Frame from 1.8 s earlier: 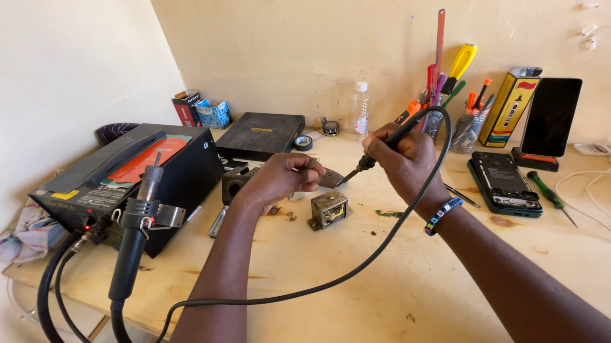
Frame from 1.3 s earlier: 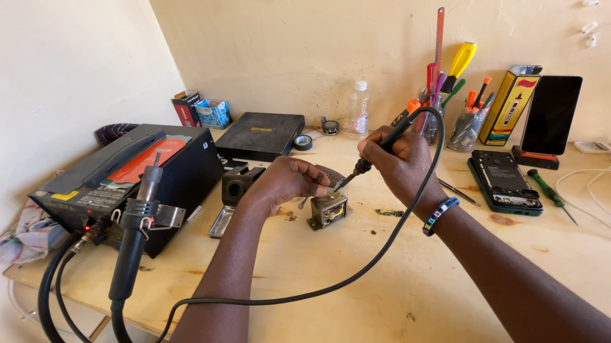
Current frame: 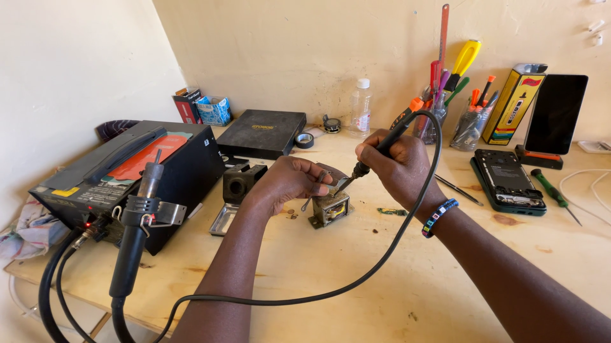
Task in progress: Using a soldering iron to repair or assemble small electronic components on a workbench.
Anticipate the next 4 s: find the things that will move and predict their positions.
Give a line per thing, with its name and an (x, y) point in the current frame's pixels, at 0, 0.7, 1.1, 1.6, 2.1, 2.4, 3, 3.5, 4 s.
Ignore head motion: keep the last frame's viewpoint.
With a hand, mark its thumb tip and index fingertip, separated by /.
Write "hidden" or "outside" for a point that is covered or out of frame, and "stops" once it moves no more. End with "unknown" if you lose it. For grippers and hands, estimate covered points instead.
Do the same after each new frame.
black soldering iron: (378, 152) (377, 152) (377, 152) (377, 152) (376, 152) (377, 151) (378, 150) (387, 141) (388, 135)
folded silver solder wire: (310, 194) (309, 194) (310, 193) (310, 192) (309, 191) (309, 191) (308, 188) (308, 173) (319, 174)
left hand: (329, 192)/(328, 179) (327, 190)/(326, 177) (326, 190)/(325, 178) (327, 188)/(325, 177) (326, 189)/(324, 177) (326, 189)/(325, 177) (325, 184)/(323, 174) (318, 173)/(319, 169) (329, 180)/(340, 173)
right hand: (360, 144)/(355, 156) (359, 144)/(353, 157) (359, 143)/(354, 156) (358, 144)/(352, 155) (358, 144)/(352, 156) (358, 143)/(353, 155) (360, 141)/(354, 152) (372, 126)/(367, 136) (372, 120)/(369, 128)

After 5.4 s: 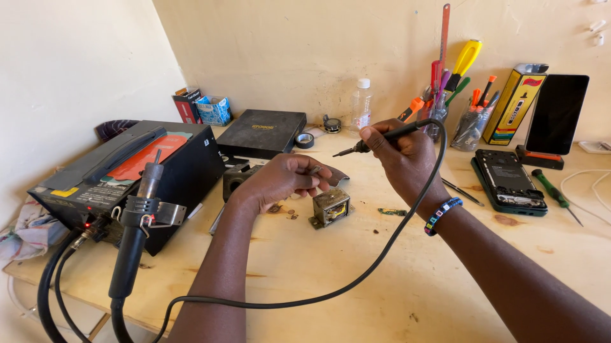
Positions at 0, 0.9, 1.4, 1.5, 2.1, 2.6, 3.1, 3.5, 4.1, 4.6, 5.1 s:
black soldering iron: (384, 138) (384, 146) (380, 147) (380, 148) (377, 150) (376, 151) (375, 152) (375, 152) (379, 149) (393, 131) (387, 137)
folded silver solder wire: (311, 172) (305, 181) (309, 198) (310, 199) (311, 200) (312, 200) (312, 200) (312, 200) (314, 199) (305, 182) (308, 164)
left hand: (318, 185)/(328, 176) (317, 176)/(319, 164) (320, 192)/(322, 185) (321, 193)/(323, 185) (320, 194)/(321, 191) (321, 194)/(322, 192) (321, 194)/(323, 192) (321, 193)/(322, 192) (320, 192)/(322, 191) (311, 173)/(313, 178) (320, 158)/(323, 157)
right hand: (365, 127)/(363, 135) (365, 133)/(360, 145) (362, 137)/(356, 150) (362, 137)/(355, 151) (357, 139)/(353, 153) (355, 141)/(352, 156) (355, 141)/(352, 156) (355, 143)/(352, 156) (359, 140)/(354, 153) (377, 118)/(373, 126) (372, 133)/(373, 138)

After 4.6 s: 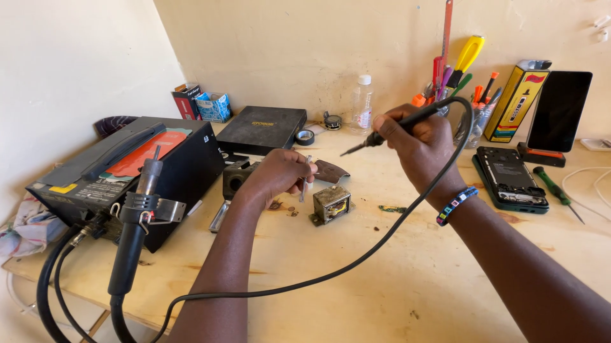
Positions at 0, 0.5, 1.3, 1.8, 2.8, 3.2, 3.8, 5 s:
black soldering iron: (395, 129) (389, 134) (397, 138) (390, 172) (374, 184) stops
folded silver solder wire: (305, 179) (309, 161) (327, 167) (323, 172) (326, 171) (326, 170) (329, 170) (324, 174)
left hand: (311, 170)/(314, 176) (321, 156)/(324, 155) (329, 167)/(329, 166) (330, 182)/(327, 188) (334, 194)/(336, 187) (334, 193)/(335, 186) (341, 187)/(331, 190) (336, 192)/(339, 182)
right hand: (379, 115)/(375, 123) (374, 130)/(375, 135) (373, 141)/(375, 136) (370, 168)/(366, 162) (357, 180)/(351, 176) stops

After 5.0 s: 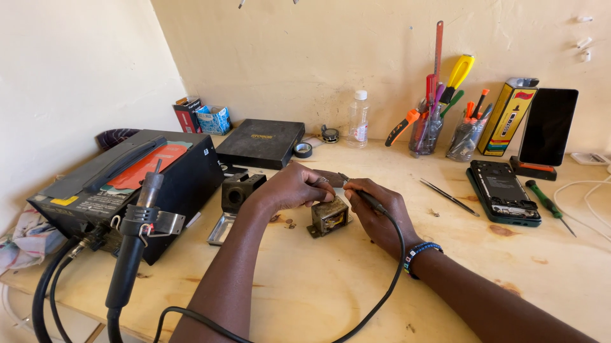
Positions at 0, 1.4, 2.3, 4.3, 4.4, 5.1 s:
black soldering iron: (366, 195) (391, 125) (390, 138) (222, 202) stops
small metal transformer: (329, 217) (329, 217) (331, 217) (340, 212) (341, 213) (338, 208)
left hand: (332, 201)/(335, 191) (327, 201)/(330, 196) (343, 217)/(332, 204) (321, 180)/(323, 182) (322, 162)/(337, 182) (324, 156)/(338, 179)
right hand: (351, 190)/(344, 185) (373, 111)/(370, 129) (375, 133)/(367, 140) (285, 167)/(271, 154) (330, 167)/(319, 155) (344, 194)/(340, 189)

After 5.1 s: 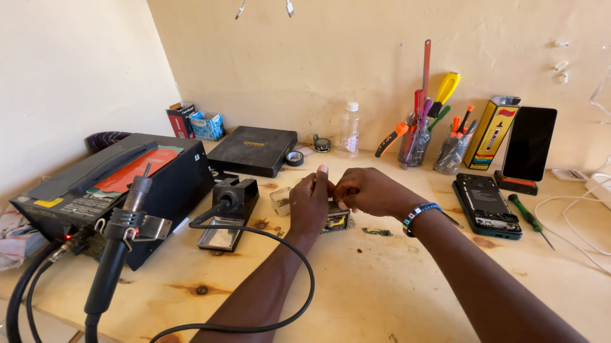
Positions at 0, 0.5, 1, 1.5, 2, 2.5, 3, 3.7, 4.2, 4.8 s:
left hand: (323, 167)/(337, 190) (327, 167)/(335, 193) (332, 169)/(336, 194) (333, 170)/(336, 197) (335, 167)/(343, 199) (334, 163)/(340, 191) (341, 175)/(347, 166) (342, 177)/(344, 165) (342, 173)/(341, 164) (336, 171)/(338, 164)
right hand: (342, 204)/(338, 200) (352, 211)/(341, 203) (346, 205)/(342, 204) (346, 216)/(343, 206) (353, 215)/(346, 205) (350, 210)/(344, 208) (351, 176)/(347, 177) (349, 174)/(345, 176) (348, 172)/(344, 173) (346, 172)/(342, 170)

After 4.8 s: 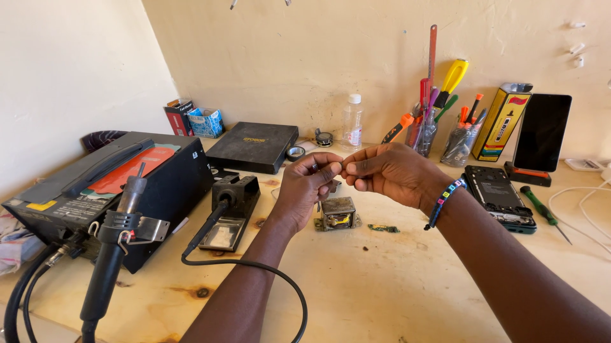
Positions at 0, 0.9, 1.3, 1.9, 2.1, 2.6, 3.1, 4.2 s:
folded silver solder wire: (317, 185) (317, 185) (317, 186) (331, 182) hidden hidden hidden hidden
small green circuit board: (384, 228) (384, 228) (384, 228) (384, 228) (384, 228) (384, 228) (384, 228) (385, 206)
left hand: (337, 166)/(339, 158) (343, 164)/(341, 153) (344, 161)/(342, 153) (294, 152)/(314, 148) (311, 162)/(328, 157) (330, 155)/(354, 166) (301, 160)/(300, 156) (353, 226)/(352, 196)
right hand: (348, 167)/(344, 166) (351, 160)/(346, 164) (354, 159)/(352, 161) (390, 197)/(379, 187) (344, 256)/(310, 239) (269, 275)/(254, 285) (396, 215)/(388, 207) (396, 213)/(391, 200)

